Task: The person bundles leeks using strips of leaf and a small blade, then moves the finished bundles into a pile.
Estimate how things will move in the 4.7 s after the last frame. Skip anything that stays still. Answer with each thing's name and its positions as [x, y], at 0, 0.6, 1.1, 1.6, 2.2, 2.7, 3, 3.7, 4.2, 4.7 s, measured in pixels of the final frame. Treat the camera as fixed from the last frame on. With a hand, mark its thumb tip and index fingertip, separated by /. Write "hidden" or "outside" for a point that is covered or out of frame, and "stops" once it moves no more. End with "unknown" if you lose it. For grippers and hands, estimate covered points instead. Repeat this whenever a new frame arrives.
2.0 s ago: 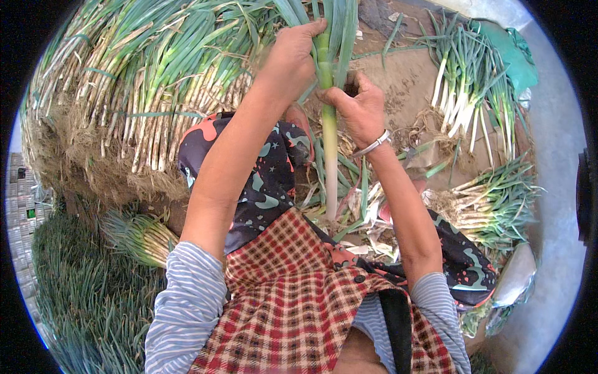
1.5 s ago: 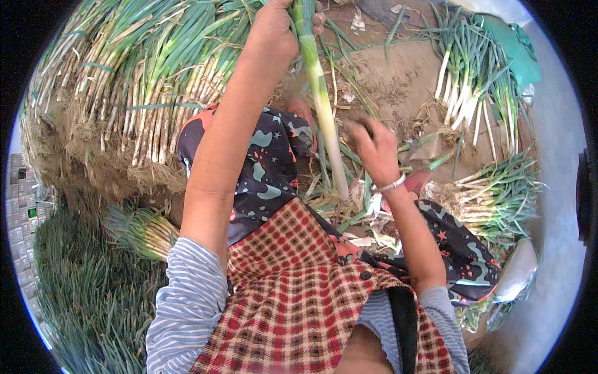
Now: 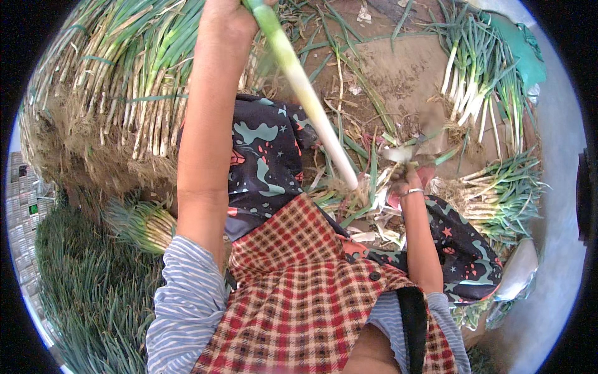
peeled leek: [292, 67] [336, 64] [334, 70] [314, 66] [473, 54] hidden hidden hidden hidden hidden
small metal blade: hidden hidden hidden hidden hidden hidden hidden [309, 79] [246, 101] [214, 134]
left hand: outside outside outside outside [397, 76]/[394, 62] [377, 90]/[374, 87] [378, 115]/[377, 105] [302, 71]/[305, 78] [224, 88]/[238, 80] [171, 114]/[181, 108]
right hand: [404, 155]/[399, 156] [338, 81]/[342, 74] [367, 77]/[360, 74] [346, 123]/[343, 109] [457, 61]/[464, 75] [407, 153]/[412, 160] [406, 149]/[407, 155] [332, 109]/[326, 112] [283, 125]/[278, 133] [271, 159]/[266, 156]

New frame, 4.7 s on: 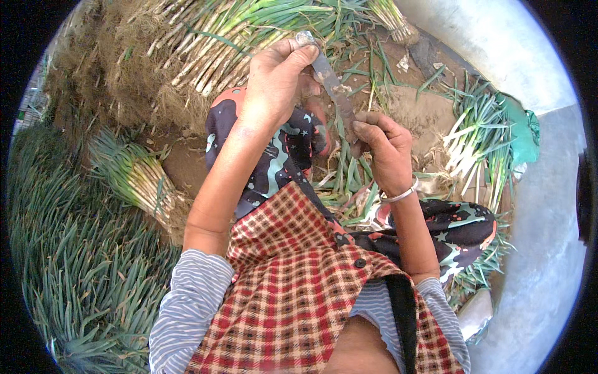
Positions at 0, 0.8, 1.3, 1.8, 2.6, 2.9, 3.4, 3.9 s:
small metal blade: [332, 84] [341, 86] [331, 92] [325, 84] [322, 87] [315, 100] hidden hidden
left hand: [314, 47]/[320, 49] [333, 98]/[326, 102] [325, 99]/[320, 102] [316, 94]/[314, 98] [316, 96]/[312, 102] [322, 120]/[318, 128] [319, 100]/[313, 103] [247, 48]/[247, 50]
right hand: [361, 127]/[352, 124] [356, 86]/[352, 85] [343, 90]/[338, 92] [330, 93]/[328, 101] [323, 98]/[319, 103] [325, 109]/[322, 114] [301, 131]/[302, 124] [221, 43]/[221, 25]

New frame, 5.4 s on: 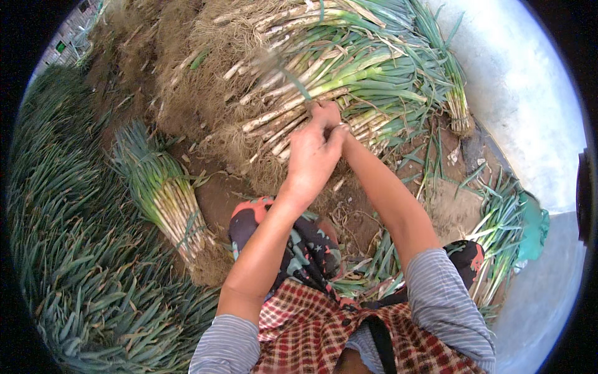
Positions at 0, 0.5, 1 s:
tied bundle of unpeeled leeks: [325, 93] [368, 104] [385, 121]
left hand: [344, 126]/[337, 126] [429, 175]/[420, 165] [368, 127]/[338, 110]
right hand: [309, 105]/[311, 112] [388, 135]/[378, 139] [400, 164]/[396, 178]

